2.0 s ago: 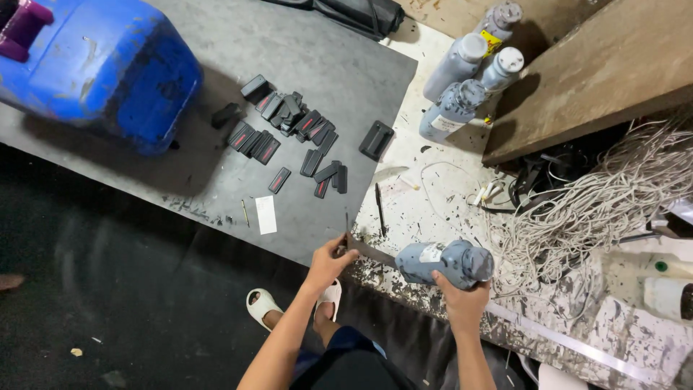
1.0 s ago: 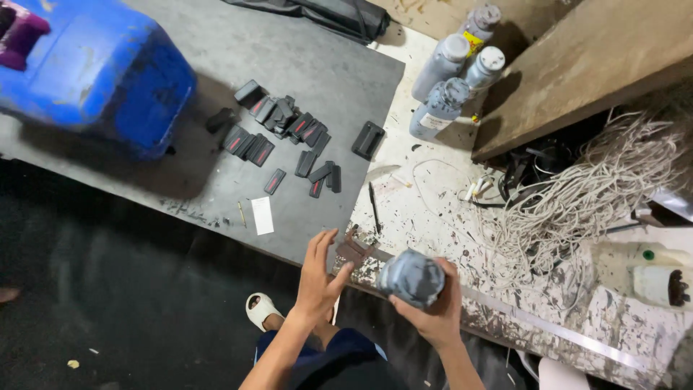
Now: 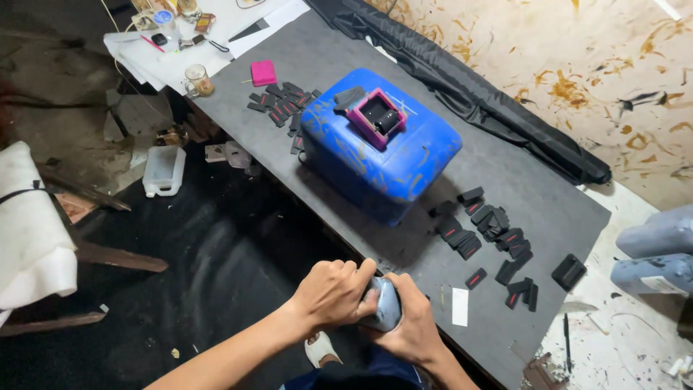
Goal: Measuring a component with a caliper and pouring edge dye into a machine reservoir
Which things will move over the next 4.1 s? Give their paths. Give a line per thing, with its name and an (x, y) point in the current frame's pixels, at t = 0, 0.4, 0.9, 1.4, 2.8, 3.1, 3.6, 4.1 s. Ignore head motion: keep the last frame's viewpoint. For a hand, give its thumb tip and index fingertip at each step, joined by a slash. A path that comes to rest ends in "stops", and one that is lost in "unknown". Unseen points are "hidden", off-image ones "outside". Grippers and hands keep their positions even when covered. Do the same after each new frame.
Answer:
blue-grey dye bottle with white label: (384, 304) (381, 227) (380, 174) (347, 159) (330, 184) (323, 194) (297, 188) (337, 166)
stained blue-grey screw cap: hidden hidden hidden hidden (378, 183) (360, 192) (346, 182) (374, 165)
left hand: (378, 292)/(363, 276) (371, 237)/(373, 198) (373, 166)/(367, 146) (337, 154)/(349, 135) (328, 203)/(350, 160) (314, 205)/(335, 180) (293, 192)/(332, 189) (325, 186)/(360, 151)
right hand: (364, 320)/(381, 282) (361, 252)/(367, 211) (357, 189)/(374, 158) (317, 170)/(349, 144) (369, 170)/(378, 199) (352, 185)/(361, 209) (329, 176)/(342, 192) (362, 154)/(376, 170)

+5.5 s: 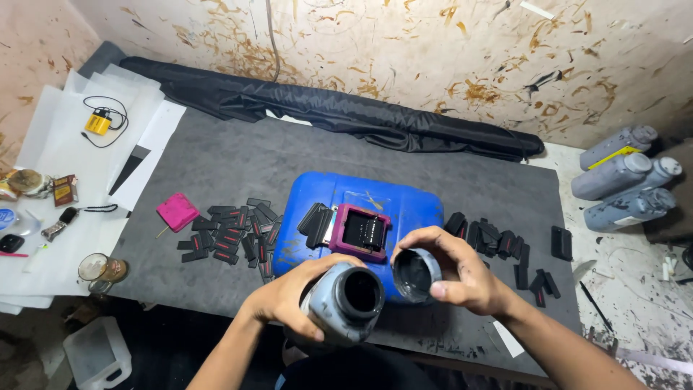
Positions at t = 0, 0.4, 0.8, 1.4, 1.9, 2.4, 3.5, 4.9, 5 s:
blue-grey dye bottle with white label: (338, 307) (334, 327) (330, 325) (371, 322) (442, 368) outside (614, 375) (642, 218) (643, 216)
stained blue-grey screw cap: (416, 274) (436, 228) (424, 221) (440, 304) (531, 379) outside outside outside (692, 207)
left hand: (322, 339)/(362, 269) (333, 359)/(345, 290) (331, 352)/(338, 284) (388, 354)/(395, 281) outside/(478, 340) outside outside (535, 349)/(525, 336) (533, 348)/(524, 335)
right hand: (429, 288)/(403, 244) (442, 241)/(443, 210) (419, 236)/(432, 206) (434, 338)/(446, 266) outside/(512, 354) outside outside (652, 223)/(683, 220) (625, 213)/(658, 212)

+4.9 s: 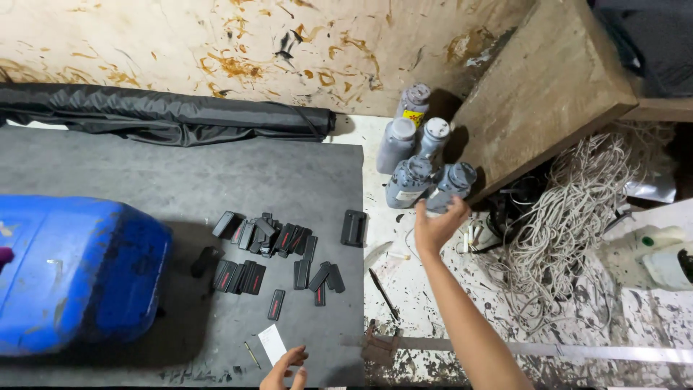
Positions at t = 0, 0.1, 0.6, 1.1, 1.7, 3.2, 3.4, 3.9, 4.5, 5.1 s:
blue-grey dye bottle with white label: (408, 184) (409, 182) (387, 207) outside outside outside outside outside outside outside
stained blue-grey screw cap: (418, 169) (421, 168) (411, 193) outside outside outside outside outside outside outside
left hand: (304, 363)/(304, 347) (298, 362)/(299, 346) (261, 373)/(263, 358) outside outside outside outside outside outside outside
right hand: (425, 200)/(456, 192) (398, 193)/(436, 187) (381, 216)/(417, 195) outside/(101, 371) outside outside outside outside outside outside

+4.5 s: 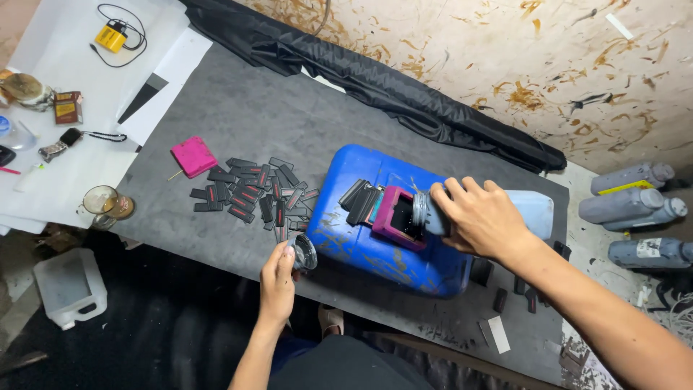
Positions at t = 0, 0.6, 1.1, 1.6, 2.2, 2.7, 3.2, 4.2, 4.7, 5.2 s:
blue-grey dye bottle with white label: (487, 214) (490, 203) (492, 199) (500, 193) (502, 184) (500, 184) (498, 186) (503, 187) (486, 194) (504, 198)
stained blue-grey screw cap: (302, 253) (303, 242) (320, 234) (337, 235) (346, 237) (345, 238) (345, 241) stops
left hand: (288, 249)/(304, 245) (291, 235)/(306, 233) (310, 227)/(323, 225) (329, 224)/(340, 223) (341, 227)/(351, 227) (338, 228)/(350, 231) (338, 231)/(349, 233) stops
right hand: (450, 241)/(443, 191) (460, 216)/(438, 186) (458, 220)/(439, 186) (455, 206)/(442, 183) (456, 190)/(445, 180) (446, 188)/(441, 183) (440, 189)/(433, 185) (443, 191)/(433, 184) (437, 193)/(426, 188) (452, 199)/(436, 188)

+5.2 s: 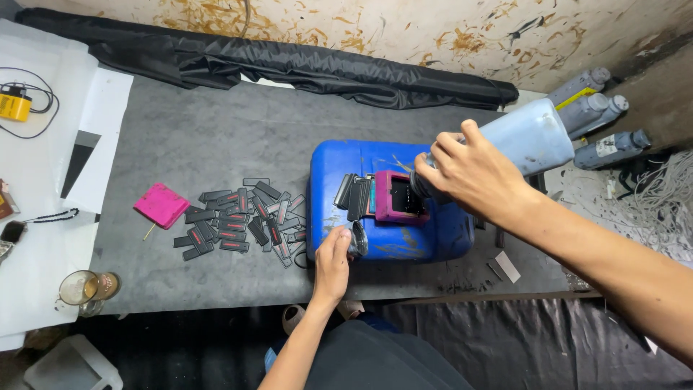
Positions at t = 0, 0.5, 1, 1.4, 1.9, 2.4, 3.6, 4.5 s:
blue-grey dye bottle with white label: (498, 148) (493, 143) (491, 140) (491, 139) (502, 142) (502, 139) (498, 126) (506, 128)
right hand: (449, 164)/(430, 158) (447, 169)/(422, 156) (445, 172)/(420, 153) (442, 165)/(419, 150) (450, 160)/(432, 149) stops

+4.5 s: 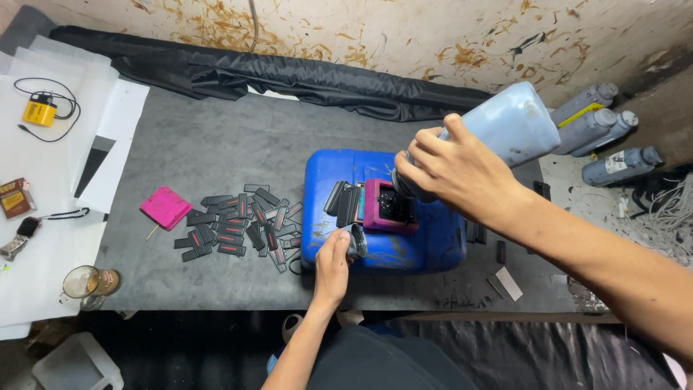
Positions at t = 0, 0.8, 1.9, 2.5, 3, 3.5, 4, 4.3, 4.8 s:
blue-grey dye bottle with white label: (484, 139) (469, 187) (472, 191) (477, 164) (466, 149) (471, 146) stops
stained blue-grey screw cap: (356, 242) (357, 241) (358, 203) (355, 203) (351, 205) stops
left hand: (345, 236)/(355, 234) (344, 235)/(354, 236) (356, 203)/(351, 193) (352, 204)/(348, 194) (345, 208)/(342, 197) (346, 210)/(343, 199) stops
right hand: (428, 165)/(412, 157) (437, 211)/(424, 164) (439, 212)/(426, 163) (433, 174)/(415, 165) (420, 171)/(400, 165) stops

